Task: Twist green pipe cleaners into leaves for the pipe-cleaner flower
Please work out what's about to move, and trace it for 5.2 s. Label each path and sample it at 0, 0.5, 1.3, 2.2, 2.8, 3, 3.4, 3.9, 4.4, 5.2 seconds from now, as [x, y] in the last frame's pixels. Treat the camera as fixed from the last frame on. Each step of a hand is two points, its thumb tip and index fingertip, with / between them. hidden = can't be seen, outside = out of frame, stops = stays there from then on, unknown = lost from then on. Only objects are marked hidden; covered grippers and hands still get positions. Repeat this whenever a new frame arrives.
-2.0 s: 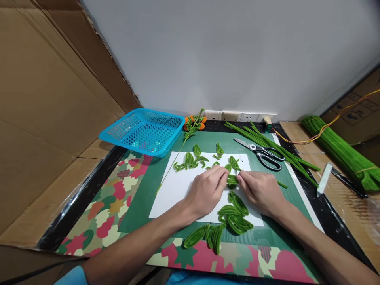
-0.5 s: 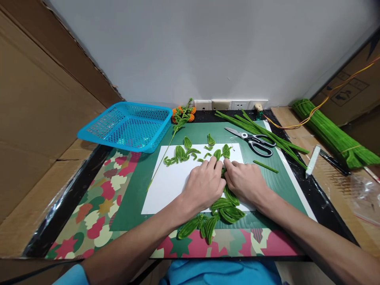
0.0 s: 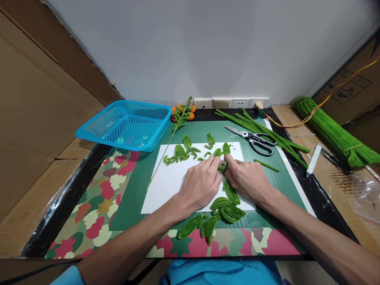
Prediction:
curved green pipe-cleaner leaf: [223, 167] [224, 169] [224, 166] [225, 161] [225, 165] [224, 165] [223, 163] [228, 168] [227, 171] [230, 171]
left hand: [216, 170]/[220, 171] [220, 172]/[220, 174] [216, 170]/[212, 173] [218, 168]/[212, 176] [219, 169]/[216, 170] [217, 169]/[215, 172] [219, 167]/[214, 175] [223, 173]/[219, 181] [224, 175]/[215, 190] [222, 171]/[220, 172]
right hand: [230, 168]/[229, 165] [228, 168]/[231, 168] [228, 168]/[234, 170] [230, 164]/[235, 173] [227, 168]/[232, 172] [224, 168]/[231, 171] [225, 165]/[231, 171] [225, 165]/[234, 172] [226, 170]/[234, 179] [228, 172]/[234, 181]

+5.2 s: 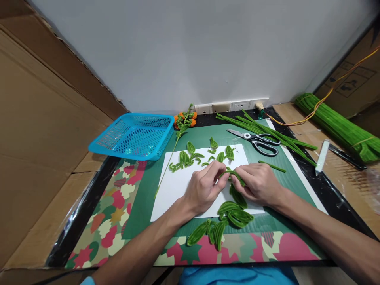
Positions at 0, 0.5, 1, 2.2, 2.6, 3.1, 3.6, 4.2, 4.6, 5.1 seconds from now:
curved green pipe-cleaner leaf: [235, 174] [231, 168] [233, 167] [211, 158] [197, 155] [181, 172] stops
short green pipe-cleaner piece: hidden hidden hidden hidden hidden hidden [226, 149] [210, 152] [211, 154] [216, 149]
left hand: [227, 174]/[225, 176] [225, 171]/[223, 176] [224, 168]/[220, 173] [210, 161]/[216, 157] [193, 152]/[199, 149] [208, 160]/[215, 165] [214, 160]/[218, 160] [201, 156]/[208, 153] [205, 159]/[210, 156] [208, 158]/[216, 153]
right hand: [233, 175]/[240, 184] [233, 169]/[238, 177] [236, 167]/[242, 176] [232, 169]/[232, 172] [232, 165]/[225, 160] [229, 171]/[221, 161] [235, 170]/[221, 152] [234, 171]/[216, 162] [234, 173]/[220, 169] [235, 172]/[217, 163]

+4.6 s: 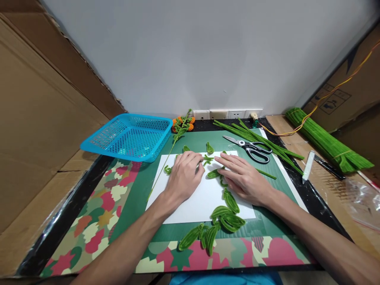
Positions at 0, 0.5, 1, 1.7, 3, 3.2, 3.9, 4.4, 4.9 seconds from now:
short green pipe-cleaner piece: [207, 159] [213, 154] [216, 161] [217, 159] [225, 155] [223, 158] [219, 159] [217, 168] [215, 158]
left hand: [201, 164]/[206, 161] [205, 163]/[212, 158] [209, 167]/[217, 163] [212, 171]/[221, 165] [211, 176]/[226, 170] [210, 178]/[228, 169] [218, 171]/[211, 152] [214, 171]/[215, 161] [208, 164]/[208, 161]
right hand: [229, 179]/[216, 174] [230, 177]/[213, 167] [230, 178]/[213, 164] [229, 181]/[216, 162] [231, 173]/[221, 158] [232, 176]/[223, 158] [228, 185]/[217, 162] [230, 177]/[216, 161] [234, 172]/[224, 153]

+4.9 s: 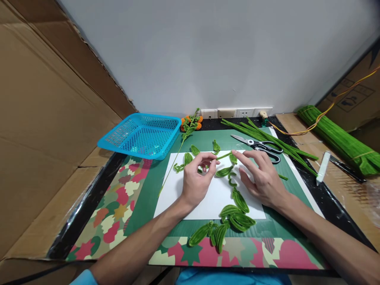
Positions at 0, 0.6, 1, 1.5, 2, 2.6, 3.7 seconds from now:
short green pipe-cleaner piece: [224, 156] [228, 157] [229, 158] [227, 163] [231, 170] stops
left hand: [216, 161]/[217, 159] [222, 167]/[225, 165] [222, 166]/[225, 165] [220, 164]/[223, 164] [227, 169]/[230, 171] [229, 174]/[234, 174] [229, 171]/[231, 170]
right hand: [243, 170]/[234, 151] [238, 176]/[225, 158] [237, 176]/[225, 159] [238, 177]/[226, 163] [234, 179]/[230, 174] [237, 178]/[231, 180] [239, 173]/[234, 172]

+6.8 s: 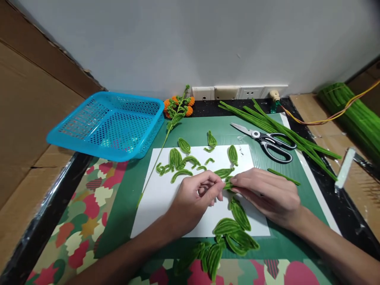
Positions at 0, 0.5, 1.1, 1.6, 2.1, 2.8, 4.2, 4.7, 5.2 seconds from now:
left hand: [224, 184]/[222, 193] [223, 182]/[222, 189] [222, 184]/[222, 192] [229, 192]/[226, 190] [226, 186]/[223, 190] [227, 187]/[220, 195] [227, 188]/[222, 197] [226, 186]/[221, 195] [225, 183]/[221, 195]

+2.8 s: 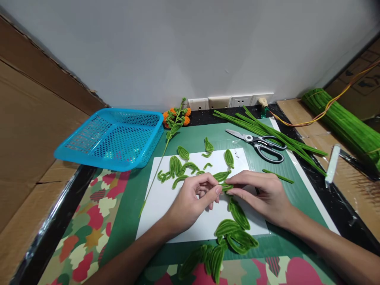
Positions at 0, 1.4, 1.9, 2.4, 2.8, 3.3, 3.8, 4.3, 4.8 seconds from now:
short green pipe-cleaner piece: [226, 188] [227, 189] [227, 186] [226, 184] [225, 183] [222, 186] [219, 190] [222, 207] [221, 195]
left hand: [225, 187]/[219, 196] [225, 189]/[221, 197] [224, 187]/[220, 196] [223, 184]/[220, 196] [219, 181]/[221, 189] [220, 184]/[219, 186] [220, 187]/[219, 190] [222, 186]/[220, 189] [213, 178]/[216, 181]
right hand: [232, 191]/[225, 185] [231, 191]/[229, 190] [232, 188]/[229, 187] [232, 188]/[229, 185] [232, 185]/[229, 182] [226, 195]/[226, 192] [225, 195]/[222, 195] [225, 195]/[224, 197] [230, 197]/[225, 202]

